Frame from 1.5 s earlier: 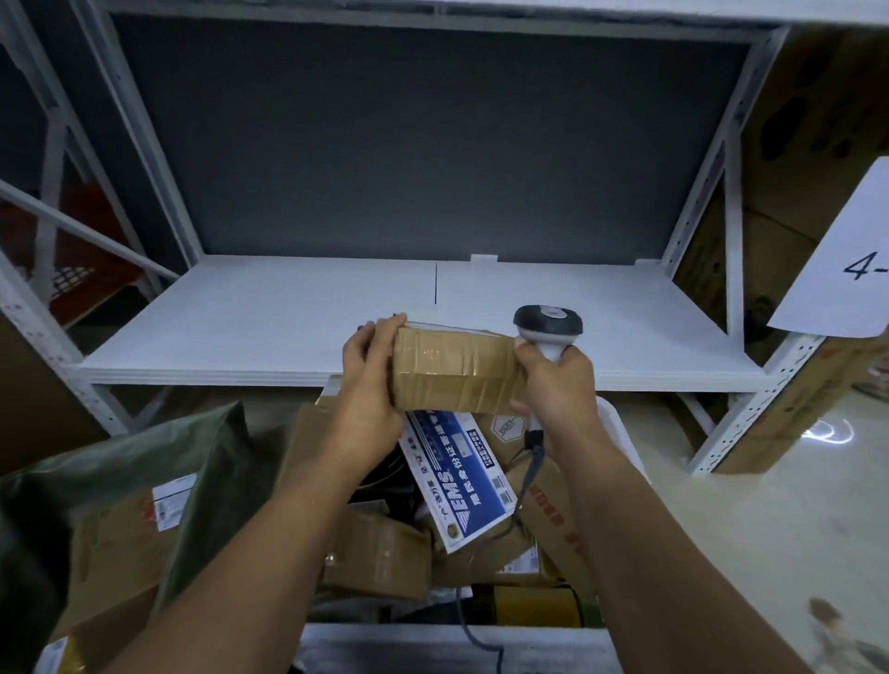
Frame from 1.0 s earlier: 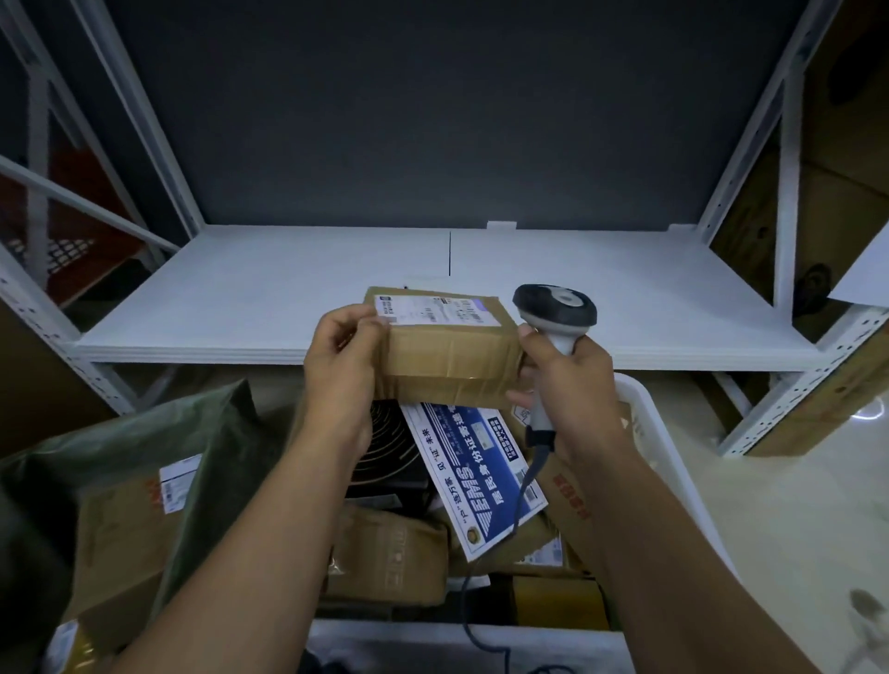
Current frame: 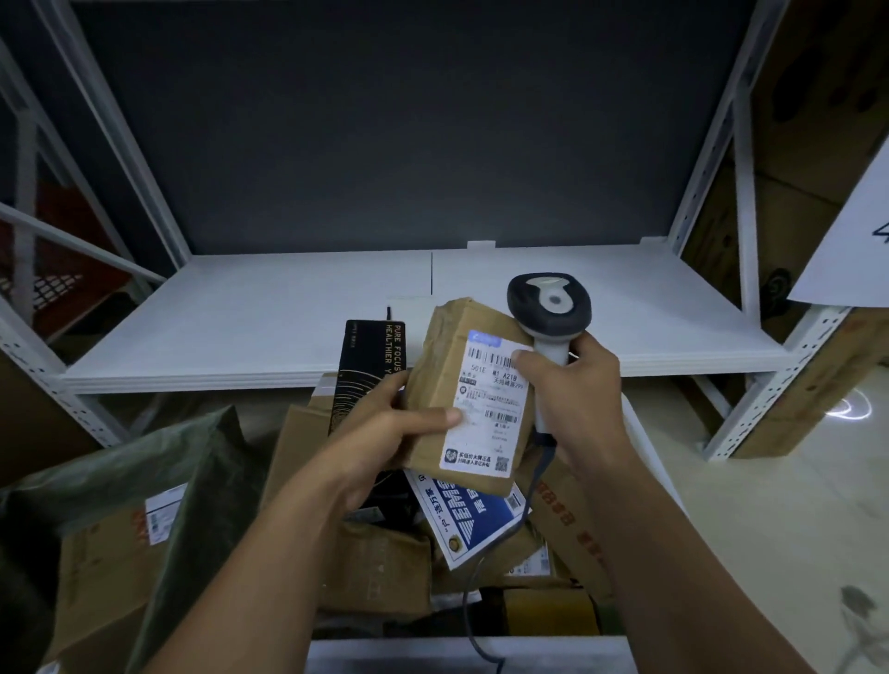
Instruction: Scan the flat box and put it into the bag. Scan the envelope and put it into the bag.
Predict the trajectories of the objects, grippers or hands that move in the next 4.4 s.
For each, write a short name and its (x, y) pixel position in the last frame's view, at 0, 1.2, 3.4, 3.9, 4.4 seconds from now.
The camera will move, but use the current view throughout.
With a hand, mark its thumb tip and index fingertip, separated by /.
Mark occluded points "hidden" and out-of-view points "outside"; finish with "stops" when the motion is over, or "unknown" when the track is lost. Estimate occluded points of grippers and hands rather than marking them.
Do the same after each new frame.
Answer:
handheld barcode scanner: (550, 331) (499, 328) (264, 380) (339, 365) (429, 364)
small flat cardboard box: (469, 396) (320, 314) outside stops
blue and white EMS envelope: (465, 511) (465, 511) (465, 511) (465, 511) (459, 479)
left hand: (464, 430)/(436, 385) (365, 372)/(304, 338) (97, 560)/(125, 552) (237, 430)/(247, 420) (393, 419)/(379, 405)
right hand: (517, 354)/(527, 345) (467, 349)/(495, 381) (247, 416)/(260, 409) (318, 398)/(326, 386) (410, 387)/(419, 384)

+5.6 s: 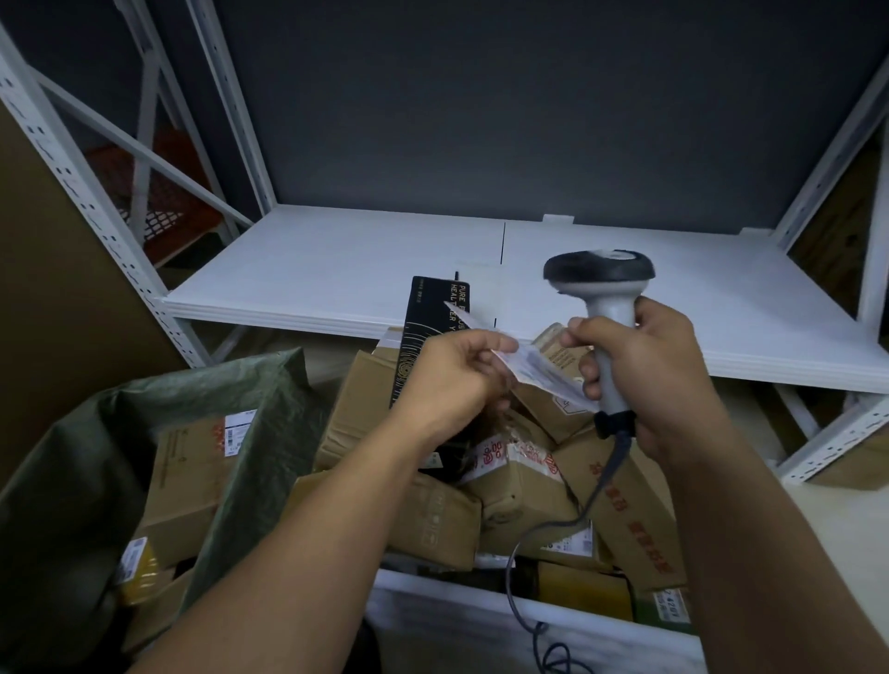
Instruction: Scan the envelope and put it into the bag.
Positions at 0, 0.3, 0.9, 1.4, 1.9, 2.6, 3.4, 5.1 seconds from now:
handheld barcode scanner: (606, 303) (672, 277) (599, 318) (595, 321) (619, 305) (561, 324) (576, 320) (332, 322)
blue and white EMS envelope: (525, 361) (518, 284) (488, 354) (495, 352) (508, 294) (440, 278) (423, 266) hidden
left hand: (499, 374)/(518, 351) (471, 289)/(469, 272) (422, 305)/(432, 315) (454, 347)/(460, 334) (468, 376)/(476, 343) (417, 357)/(418, 328) (402, 349)/(403, 320) unknown
right hand: (576, 324)/(583, 319) (630, 298)/(639, 292) (574, 339)/(574, 337) (571, 341)/(569, 343) (587, 322)/(588, 317) (538, 335)/(545, 358) (551, 330)/(558, 354) (312, 339)/(317, 337)

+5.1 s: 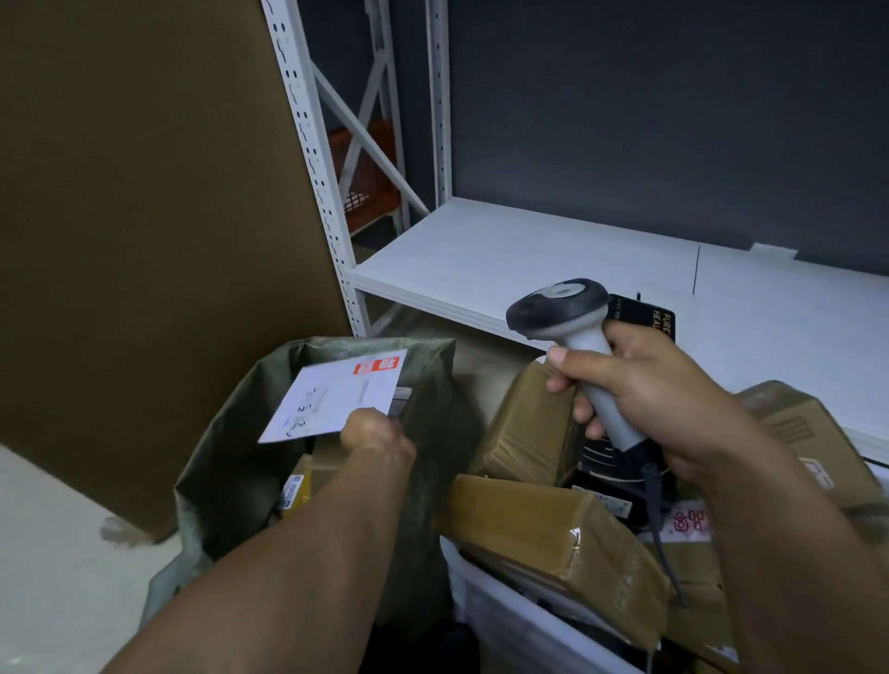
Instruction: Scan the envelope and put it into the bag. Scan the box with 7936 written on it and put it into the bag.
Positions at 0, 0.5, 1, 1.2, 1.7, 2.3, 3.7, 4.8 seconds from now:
handheld barcode scanner: (572, 336) (587, 339) (644, 354) (650, 357) (667, 364) (769, 350) outside outside
cardboard box marked 7936: (558, 552) (558, 552) (546, 543) (548, 544) (545, 520) (556, 420) (647, 399) (659, 320)
right hand: (549, 350)/(548, 348) (565, 353)/(564, 351) (615, 365)/(614, 362) (620, 369)/(618, 367) (634, 376)/(632, 371) (731, 355)/(732, 355) outside outside

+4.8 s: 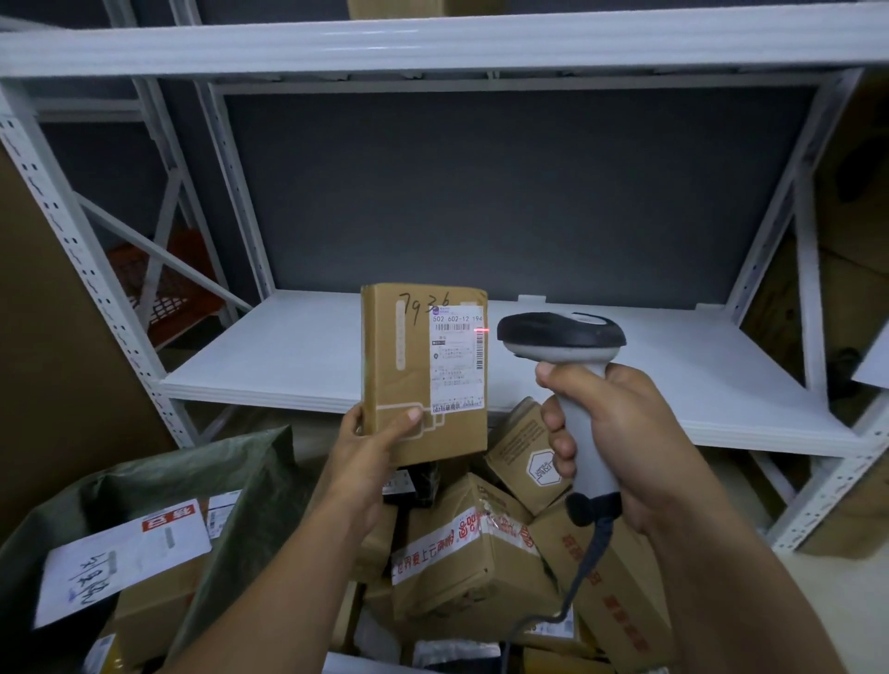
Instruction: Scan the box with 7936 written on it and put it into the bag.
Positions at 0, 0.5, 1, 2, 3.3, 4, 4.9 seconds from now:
handheld barcode scanner: (569, 364) (609, 364) (643, 368) (687, 375) (626, 411) (620, 425) (619, 426)
cardboard box marked 7936: (425, 372) (441, 369) (448, 366) (485, 368) (435, 371) (426, 378) (417, 377)
left hand: (425, 409)/(386, 390) (437, 407)/(397, 389) (450, 405)/(409, 385) (473, 412)/(440, 391) (387, 326)/(343, 330) (372, 336)/(357, 335) (358, 346)/(341, 342)
right hand: (536, 366)/(545, 393) (571, 361)/(578, 388) (601, 363)/(604, 388) (643, 371)/(650, 404) (589, 414)/(611, 454) (587, 433)/(613, 466) (586, 437)/(618, 475)

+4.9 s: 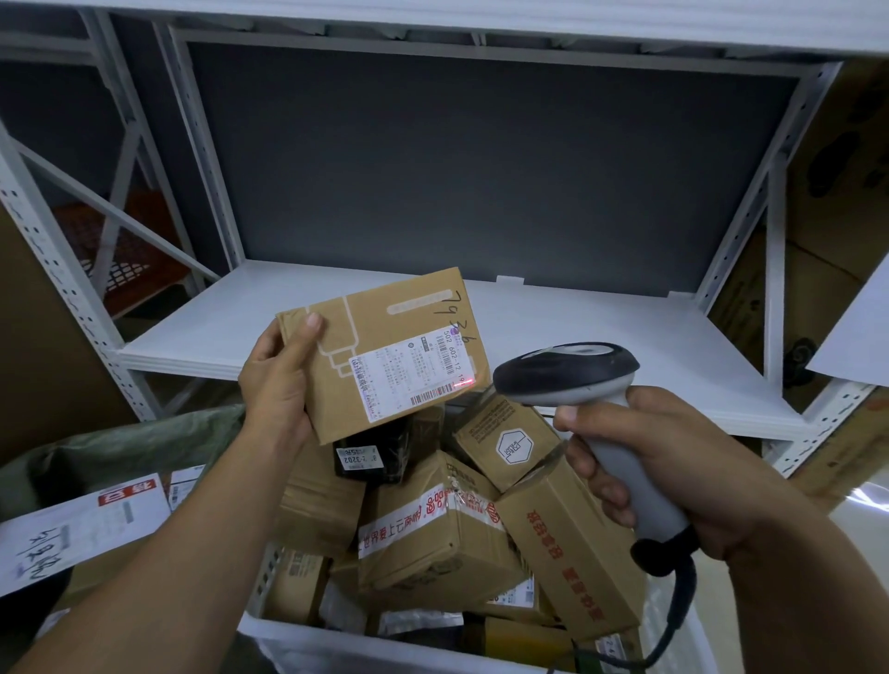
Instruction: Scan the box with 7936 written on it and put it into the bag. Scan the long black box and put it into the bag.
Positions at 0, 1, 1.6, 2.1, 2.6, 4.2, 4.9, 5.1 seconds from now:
handheld barcode scanner: (583, 406) (590, 353) (582, 344) (586, 344) (540, 346) (278, 377) (392, 368) (435, 374)
cardboard box marked 7936: (386, 353) (396, 315) (384, 349) (346, 343) (336, 343) (137, 547) (98, 556) (98, 556)
long black box with gold rings: (372, 447) (372, 447) (372, 447) (372, 447) (372, 447) (372, 447) (372, 447) (258, 404)
left hand: (325, 319)/(307, 315) (360, 389)/(367, 358) (365, 427)/(350, 383) (337, 420)/(313, 375) (320, 420)/(305, 376) (98, 557)/(79, 563) (324, 421)/(285, 398) (403, 434)/(345, 380)
right hand: (550, 416)/(580, 454) (554, 354)/(550, 381) (537, 344)/(549, 389) (542, 344)/(554, 398) (497, 350)/(503, 374) (253, 403)/(259, 392) (363, 390)/(373, 382) (409, 399)/(413, 394)

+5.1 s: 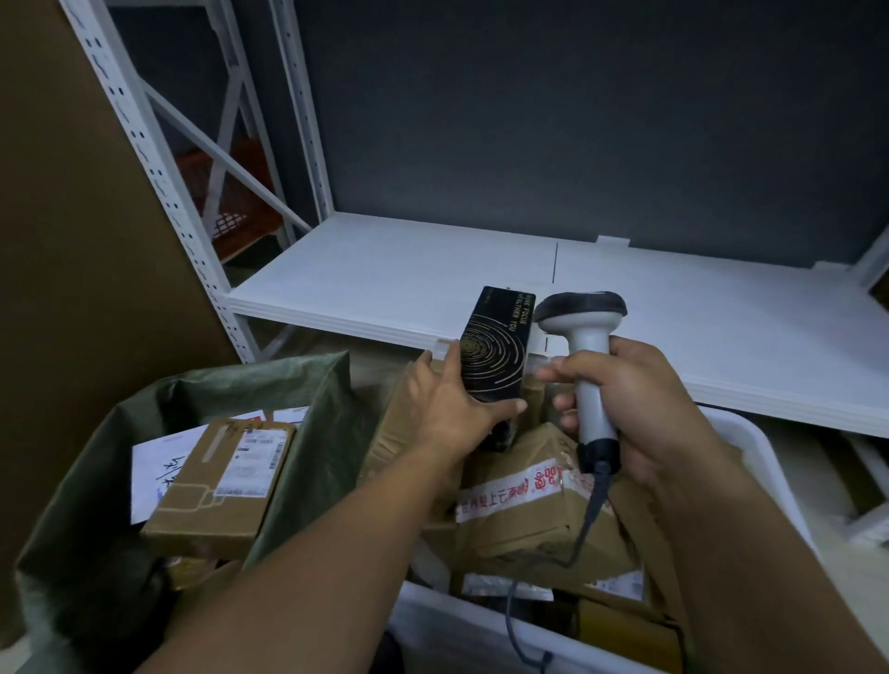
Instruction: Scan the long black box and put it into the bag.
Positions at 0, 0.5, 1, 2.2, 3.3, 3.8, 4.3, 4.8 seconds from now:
handheld barcode scanner: (585, 339) (630, 352) (641, 350) (635, 358) (640, 354) (634, 363) (638, 362) (539, 339)
long black box with gold rings: (495, 359) (562, 355) (624, 361) (633, 350) (568, 300) (514, 305) (498, 301) (278, 330)
left hand: (523, 402)/(457, 338) (515, 412)/(456, 356) (513, 448)/(502, 351) (527, 422)/(459, 348) (481, 386)/(459, 354) (458, 389)/(423, 350) (451, 386)/(415, 348) (354, 353)/(364, 354)
right hand: (552, 366)/(553, 360) (600, 379)/(597, 370) (607, 376)/(608, 369) (601, 382)/(603, 373) (598, 357)/(612, 381) (593, 369)/(621, 405) (596, 365)/(616, 396) (504, 347)/(520, 369)

